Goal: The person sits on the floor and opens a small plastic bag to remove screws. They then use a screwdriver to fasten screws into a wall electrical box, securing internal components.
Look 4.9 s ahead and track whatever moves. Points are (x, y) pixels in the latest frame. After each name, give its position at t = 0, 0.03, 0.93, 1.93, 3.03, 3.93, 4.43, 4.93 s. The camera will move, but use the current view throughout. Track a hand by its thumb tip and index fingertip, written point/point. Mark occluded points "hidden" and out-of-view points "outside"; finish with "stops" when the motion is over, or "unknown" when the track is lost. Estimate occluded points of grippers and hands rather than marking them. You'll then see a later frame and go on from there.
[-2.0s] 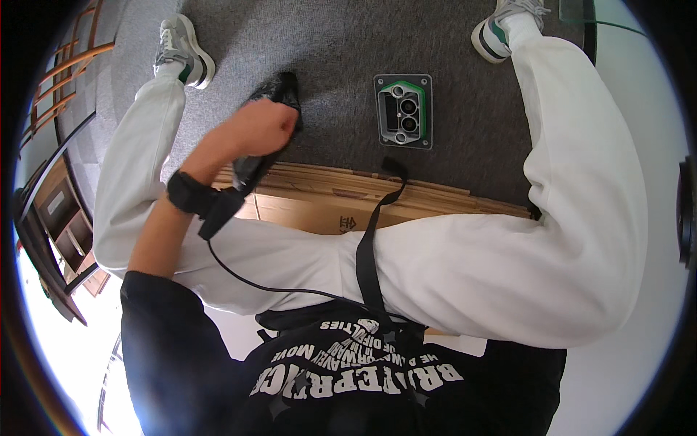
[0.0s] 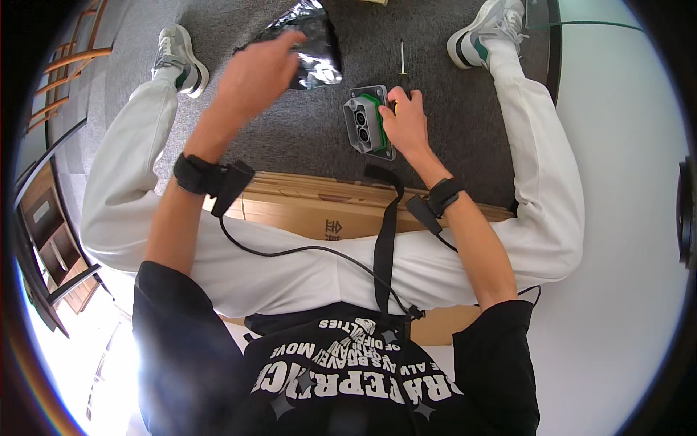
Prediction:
black plastic bag: (303, 46) (302, 41) (290, 71) stops
gray and green electrical socket box: (369, 123) (369, 123) (363, 112) (374, 111) (377, 113) stops
black and yellow screwdriver: (403, 81) (405, 81) (395, 100) (420, 115) (432, 118) (433, 130) (433, 133) (440, 133)
left hand: (295, 57)/(298, 39) (304, 65)/(307, 50) (335, 98)/(342, 108) (361, 94)/(349, 86) (373, 86)/(368, 82) (387, 80)/(381, 82) (387, 79)/(379, 78) (390, 76)/(380, 90)
right hand: (382, 108)/(390, 101) (381, 109)/(389, 101) (407, 125)/(400, 88) (431, 126)/(431, 108) (442, 123)/(439, 133) (427, 134)/(442, 152) (427, 140)/(444, 156) (436, 137)/(451, 138)

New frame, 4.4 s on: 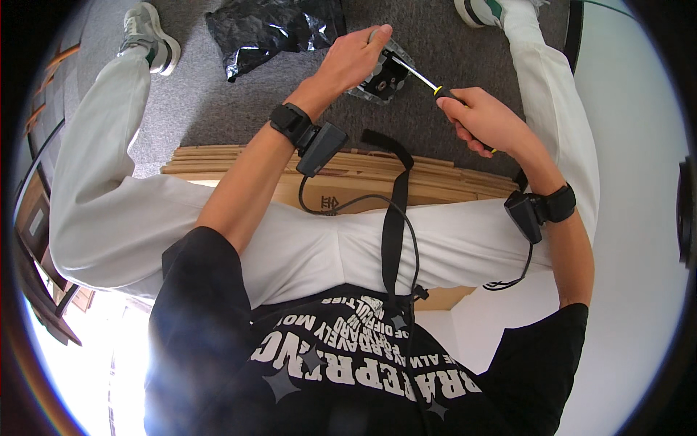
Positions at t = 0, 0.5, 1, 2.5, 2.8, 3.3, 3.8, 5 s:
black and yellow screwdriver: (445, 96) (452, 96) (445, 94) (441, 90) (438, 83) (434, 86) (435, 81) (432, 94)
left hand: (390, 32)/(379, 31) (393, 29)/(381, 44) (393, 28)/(384, 38) (385, 28)/(374, 25) (382, 28)/(371, 26) (372, 26)/(367, 30) (369, 26)/(363, 27) (375, 27)/(365, 29)
right hand: (438, 104)/(458, 123) (448, 101)/(465, 102) (452, 104)/(460, 102) (456, 118)/(458, 96) (460, 97)/(466, 90) (448, 95)/(455, 101) (455, 86)/(462, 71) (440, 104)/(446, 109)

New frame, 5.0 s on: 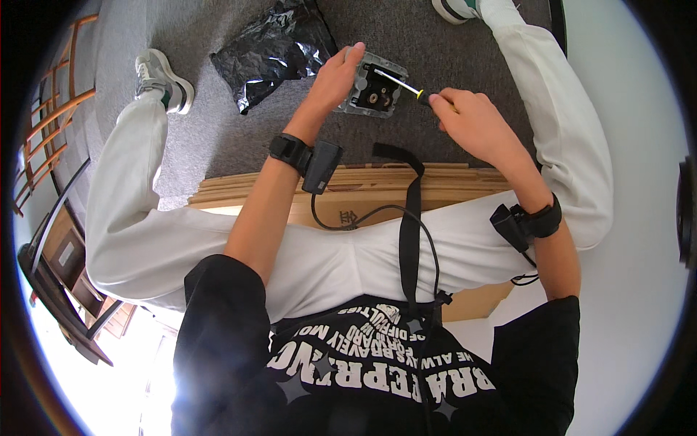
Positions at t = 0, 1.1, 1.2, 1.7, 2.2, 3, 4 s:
black and yellow screwdriver: (427, 98) (446, 106) (447, 105) (446, 113) (448, 80) (418, 81) (440, 94)
left hand: (363, 44)/(358, 48) (379, 53)/(375, 60) (377, 53)/(374, 56) (382, 54)/(373, 53) (380, 52)/(374, 62) (387, 62)/(382, 68) (377, 51)/(367, 51)
right hand: (436, 106)/(444, 110) (446, 115)/(460, 107) (445, 112)/(460, 108) (441, 117)/(453, 105) (442, 98)/(444, 96) (391, 76)/(404, 85) (442, 104)/(438, 88)

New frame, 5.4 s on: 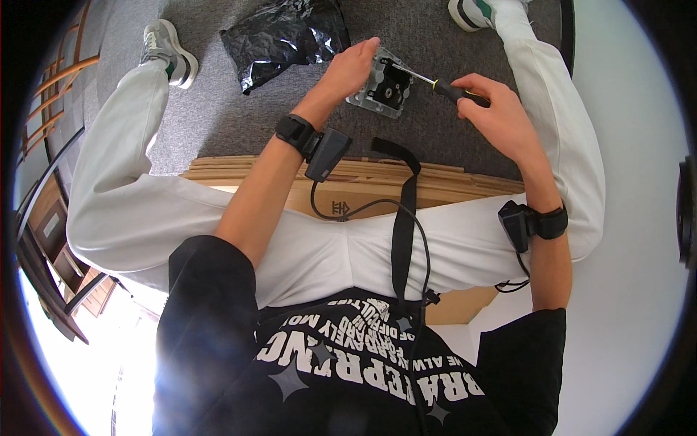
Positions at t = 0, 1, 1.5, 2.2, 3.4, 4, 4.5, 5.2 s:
black and yellow screwdriver: (444, 88) (454, 82) (444, 82) (449, 69) (440, 62) (438, 59) (439, 64) (440, 65)
right hand: (463, 103)/(457, 88) (470, 82)/(479, 96) (459, 95)/(473, 81) (476, 66)/(489, 63) (475, 47)/(474, 34) (469, 64)/(471, 45) (469, 58)/(473, 32) (482, 45)/(472, 45)

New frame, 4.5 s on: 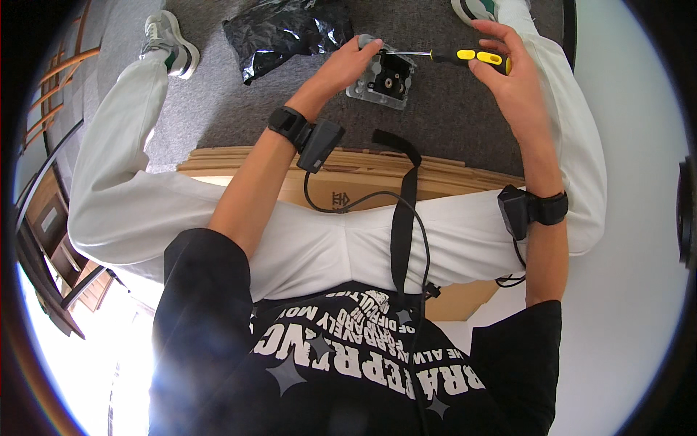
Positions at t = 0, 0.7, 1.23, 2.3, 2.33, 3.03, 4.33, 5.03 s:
black and yellow screwdriver: (442, 56) (443, 57) (442, 55) (443, 55) (443, 55) (441, 48) (429, 51) (427, 52)
left hand: (378, 42)/(374, 48) (378, 42)/(374, 46) (370, 51)/(362, 46) (373, 54)/(365, 45) (374, 54)/(365, 45) (372, 56)/(362, 40) (362, 52)/(359, 42) (365, 55)/(356, 35)
right hand: (473, 50)/(477, 25) (485, 38)/(476, 38) (465, 62)/(465, 46) (490, 36)/(476, 32) (495, 34)/(478, 31) (477, 41)/(476, 29) (472, 33)/(464, 40) (473, 36)/(459, 22)

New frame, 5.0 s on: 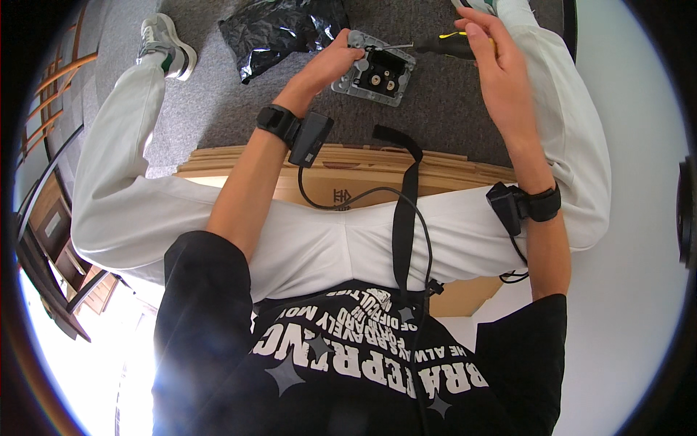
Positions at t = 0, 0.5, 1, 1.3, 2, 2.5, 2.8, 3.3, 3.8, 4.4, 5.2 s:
black and yellow screwdriver: (425, 46) (422, 48) (417, 48) (417, 50) (431, 51) (453, 60) (445, 50) (441, 49) (435, 47) (430, 49) (412, 45)
left hand: (363, 51)/(353, 31) (355, 49)/(351, 37) (359, 52)/(352, 34) (355, 50)/(355, 41) (362, 52)/(346, 29) (378, 52)/(359, 30) (376, 52)/(358, 31) (370, 54)/(356, 36) (365, 51)/(361, 47) (364, 52)/(352, 32) (355, 52)/(340, 32)
right hand: (471, 28)/(456, 15) (454, 39)/(459, 24) (442, 52)/(441, 19) (448, 44)/(456, 38) (465, 47)/(463, 14) (482, 41)/(487, 68) (469, 55)/(475, 33) (464, 42)/(469, 28) (479, 28)/(479, 30) (468, 33)/(475, 30) (447, 47)/(442, 20)

